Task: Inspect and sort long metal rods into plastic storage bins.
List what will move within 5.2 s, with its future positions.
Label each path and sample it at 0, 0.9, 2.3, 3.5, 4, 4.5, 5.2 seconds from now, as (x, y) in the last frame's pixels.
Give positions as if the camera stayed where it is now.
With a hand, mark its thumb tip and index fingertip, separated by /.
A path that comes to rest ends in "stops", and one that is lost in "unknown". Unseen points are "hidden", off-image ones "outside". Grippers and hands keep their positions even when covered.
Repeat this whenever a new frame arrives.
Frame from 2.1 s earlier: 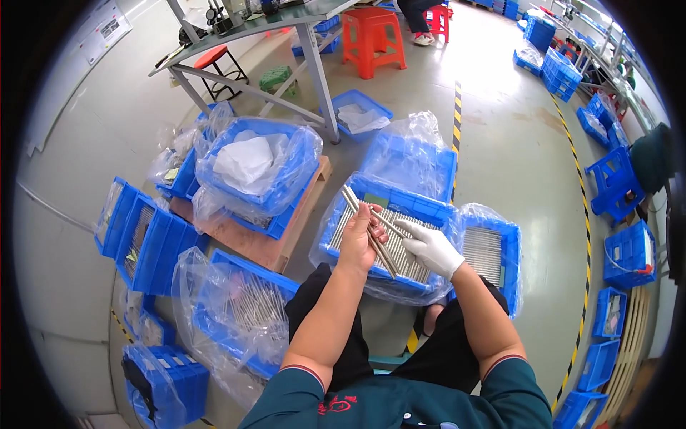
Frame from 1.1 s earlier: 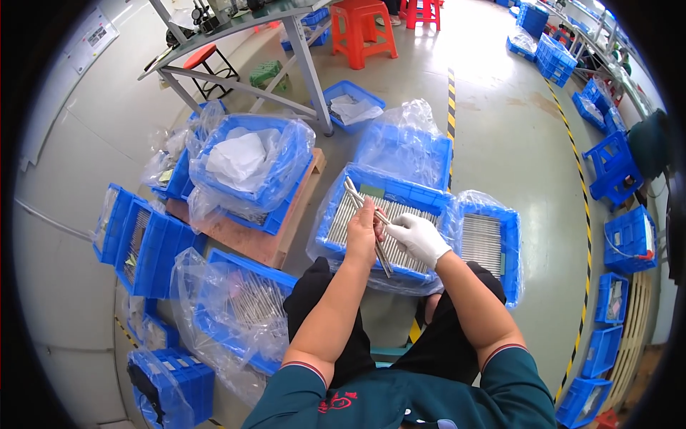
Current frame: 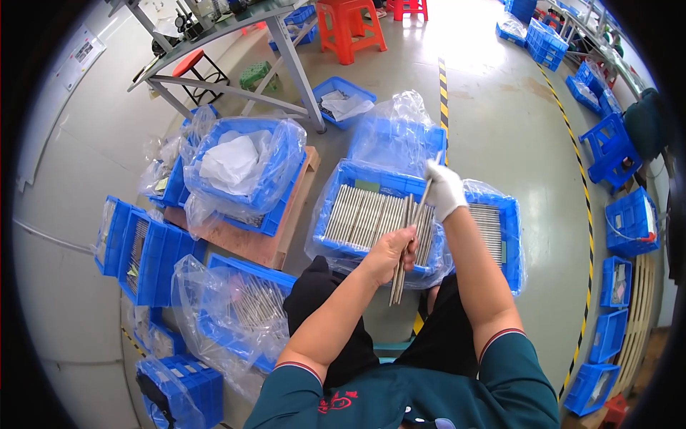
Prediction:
bunch of long metal rods: (403, 251) (381, 222) (421, 239) stops
left hand: (409, 225)/(409, 246) (383, 198)/(392, 216) (353, 195)/(366, 215) (361, 200)/(374, 222) (362, 200)/(373, 221) (366, 205)/(377, 227) (382, 202)/(388, 224)
right hand: (428, 162)/(428, 176) (387, 236)/(387, 246) (431, 232)/(432, 230) (413, 239)/(416, 240) (410, 238)/(412, 240) (507, 252)/(506, 250) (492, 284)/(495, 280)

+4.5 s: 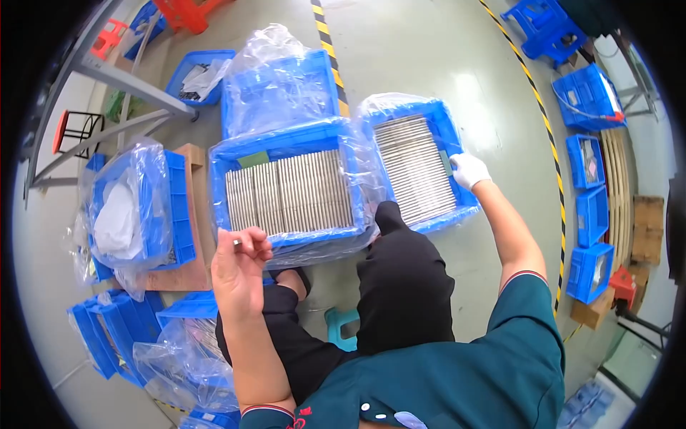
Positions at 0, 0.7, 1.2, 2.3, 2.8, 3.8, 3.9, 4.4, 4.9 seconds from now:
bunch of long metal rods: (431, 212) (431, 212) (428, 212) (364, 156) (206, 236) (208, 220) (207, 220) (215, 211) (233, 163)
small metal ring gauge: (237, 243) (257, 223) (256, 223) (190, 224) (181, 221) (212, 217) (213, 221) hidden hidden
left hand: (219, 232)/(247, 249) (242, 210)/(263, 230) (240, 209)/(262, 229) (174, 222)/(202, 226) (166, 224)/(190, 214) (202, 220)/(225, 212) (201, 222)/(223, 212) (216, 218)/(239, 214) (260, 217)/(290, 233)
right hand: (452, 166)/(450, 163) (447, 201)/(449, 194) (435, 224)/(444, 216) (395, 171)/(402, 176) (269, 230)/(275, 228) (252, 228)/(260, 228) (250, 231)/(257, 231) (244, 219)/(249, 222) (253, 177)/(268, 183)

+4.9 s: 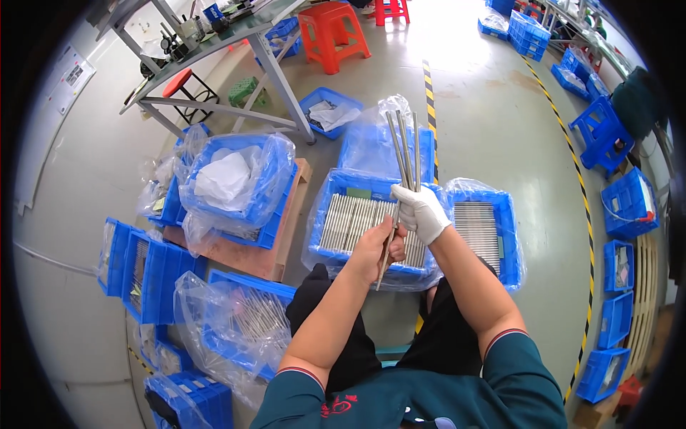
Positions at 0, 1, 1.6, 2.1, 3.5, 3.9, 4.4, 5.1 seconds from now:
bunch of long metal rods: (407, 166) (376, 181) (371, 197) (374, 189) (398, 188) (380, 181) (364, 207) (369, 212)
left hand: (386, 215)/(400, 233) (371, 219)/(377, 231) (304, 198)/(324, 198) (344, 200)/(361, 200) (381, 217)/(392, 239) (367, 212)/(381, 227) (315, 198)/(335, 197) (349, 203)/(363, 203)
right hand: (395, 187)/(399, 196) (384, 204)/(387, 207) (385, 225)/(387, 229) (382, 218)/(382, 216) (392, 194)/(395, 206) (385, 199)/(389, 208) (387, 221)/(393, 231) (379, 217)/(376, 221)

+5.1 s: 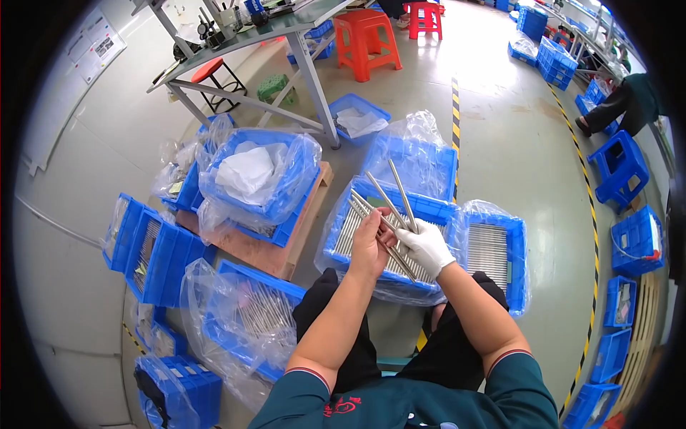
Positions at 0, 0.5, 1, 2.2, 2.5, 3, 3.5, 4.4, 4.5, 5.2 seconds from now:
bunch of long metal rods: (390, 223) (390, 239) (397, 265) (372, 237) (385, 239) (392, 257) (400, 258) (360, 235) (364, 235) (399, 254)
left hand: (372, 211)/(386, 213) (386, 218)/(396, 234) (403, 235)/(409, 257) (360, 208)/(377, 213) (383, 216)/(395, 223) (402, 236)/(401, 249) (397, 230)/(404, 249) (334, 204)/(352, 209) (342, 205)/(360, 211) (409, 233)/(412, 247)
right hand: (399, 229)/(396, 233) (408, 207)/(406, 214) (456, 173)/(456, 190) (400, 237)/(401, 243) (395, 233)/(393, 242) (407, 208)/(404, 221) (431, 194)/(431, 208) (409, 244)/(400, 236) (406, 244)/(398, 235) (406, 209)/(404, 219)

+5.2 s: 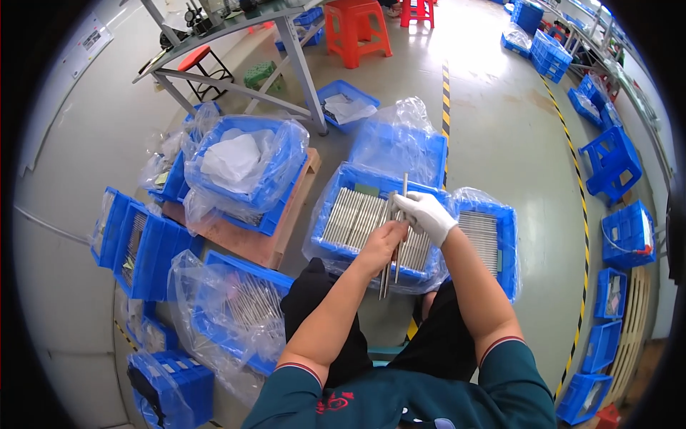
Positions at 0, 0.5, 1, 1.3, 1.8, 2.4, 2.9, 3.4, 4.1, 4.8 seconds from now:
bunch of long metal rods: (391, 242) (395, 245) (378, 224) (398, 197) (369, 229) (350, 226) (350, 225) (349, 223) (349, 223) hidden
left hand: (402, 220)/(405, 235) (391, 216)/(398, 235) (382, 203)/(392, 213) (420, 232)/(412, 231) (429, 240)/(423, 245) (409, 232)/(405, 242) (413, 234)/(408, 243) (416, 236)/(412, 247) (416, 241)/(413, 251) (407, 240)/(407, 248)
right hand: (399, 195)/(397, 206) (409, 202)/(413, 215) (385, 241)/(391, 254) (408, 218)/(420, 218) (388, 228)/(388, 218) (366, 211)/(365, 212) (368, 220)/(363, 220) (379, 229)/(376, 230) (353, 229)/(354, 228) (354, 211)/(355, 211)

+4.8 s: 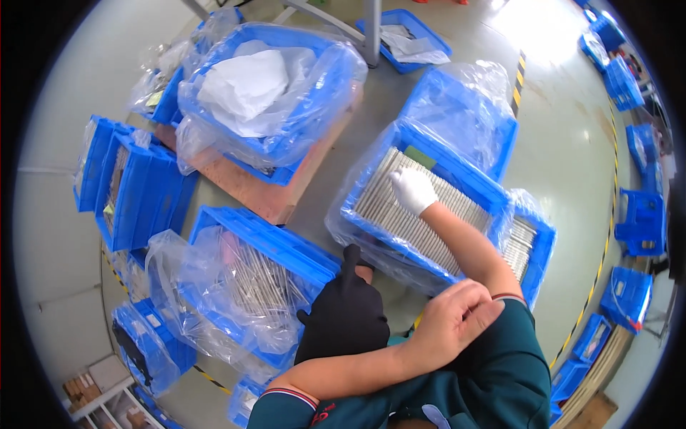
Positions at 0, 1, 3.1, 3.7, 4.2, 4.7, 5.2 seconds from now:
bunch of long metal rods: hidden (479, 296) (479, 296) (479, 289) (487, 296) (521, 289) (507, 240)
small metal ring gauge: hidden hidden (479, 271) (471, 272) (455, 241) (406, 201) (434, 188)
left hand: (495, 307)/(485, 308) (488, 268)/(478, 282) (482, 262)/(475, 276) (473, 264)/(468, 277) (452, 229)/(452, 248) (397, 182)/(414, 206) (417, 171)/(443, 188)
right hand: (397, 182)/(397, 182) (505, 300)/(503, 299) (492, 292)/(491, 292) (490, 292)/(488, 292) (488, 303)/(489, 300) (516, 300)/(519, 301) (492, 276)/(492, 269)

